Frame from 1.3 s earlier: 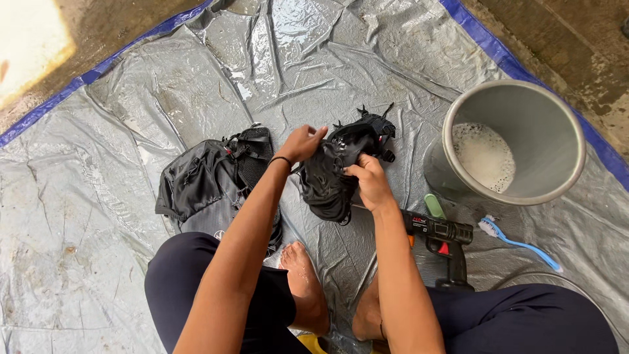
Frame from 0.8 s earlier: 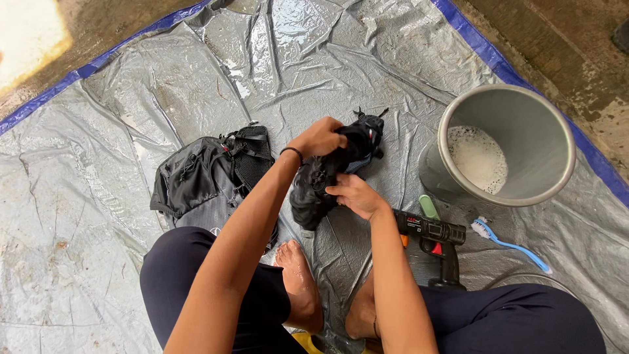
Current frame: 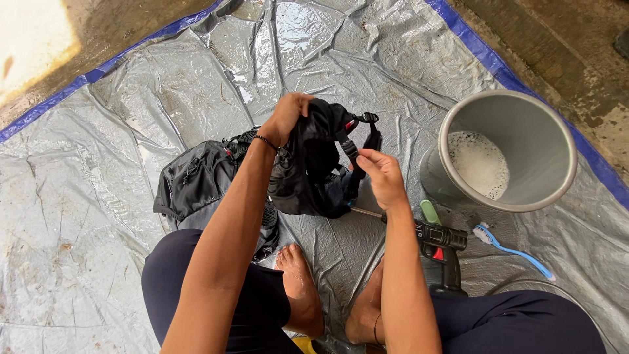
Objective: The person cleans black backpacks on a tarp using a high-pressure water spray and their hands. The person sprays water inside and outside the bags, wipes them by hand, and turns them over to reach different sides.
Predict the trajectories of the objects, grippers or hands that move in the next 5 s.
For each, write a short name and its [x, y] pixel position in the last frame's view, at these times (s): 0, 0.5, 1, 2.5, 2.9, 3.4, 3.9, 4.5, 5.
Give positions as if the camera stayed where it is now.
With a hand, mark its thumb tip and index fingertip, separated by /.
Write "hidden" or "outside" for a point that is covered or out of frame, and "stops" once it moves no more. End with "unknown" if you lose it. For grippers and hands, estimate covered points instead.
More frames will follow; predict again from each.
small black backpack: [313, 157] [312, 150] [315, 147] [314, 140] [331, 136] [339, 186] [366, 164] [345, 140] [343, 112]
left hand: [312, 107]/[321, 108] [307, 108]/[312, 104] [310, 106]/[315, 97] [292, 87]/[290, 76] [357, 74]/[346, 71] [360, 122]/[351, 129] [379, 169]/[359, 146] [353, 61]/[336, 73] [329, 3]/[306, 38]
right hand: [357, 159]/[352, 152] [360, 172]/[360, 160] [360, 160]/[364, 158] [379, 163]/[379, 153] [315, 195]/[319, 180] [362, 155]/[359, 153] [411, 136]/[404, 133] [393, 136]/[402, 124] [360, 150]/[373, 136]

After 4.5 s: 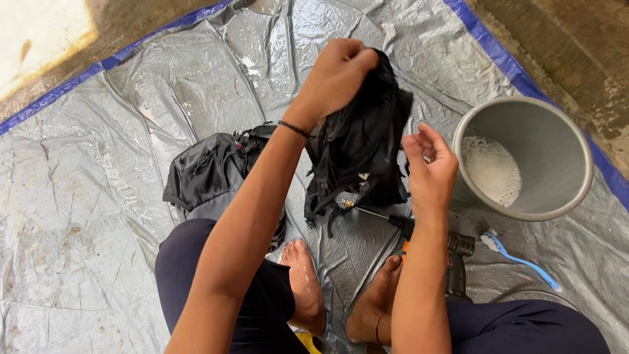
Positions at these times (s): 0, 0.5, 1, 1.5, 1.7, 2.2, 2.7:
small black backpack: [362, 138] [362, 109] [363, 128] [384, 156] [389, 145] [387, 136] [387, 120]
left hand: [375, 58]/[357, 69] outside/[332, 32] [321, 55]/[304, 63] [382, 98]/[363, 99] [358, 87]/[343, 89] [346, 124]/[340, 133] [397, 94]/[374, 97]
right hand: [409, 136]/[418, 124] [375, 148]/[388, 135] [440, 141]/[434, 130] [418, 145]/[419, 153] [446, 141]/[447, 142] [460, 82]/[447, 80] [452, 82]/[463, 42]

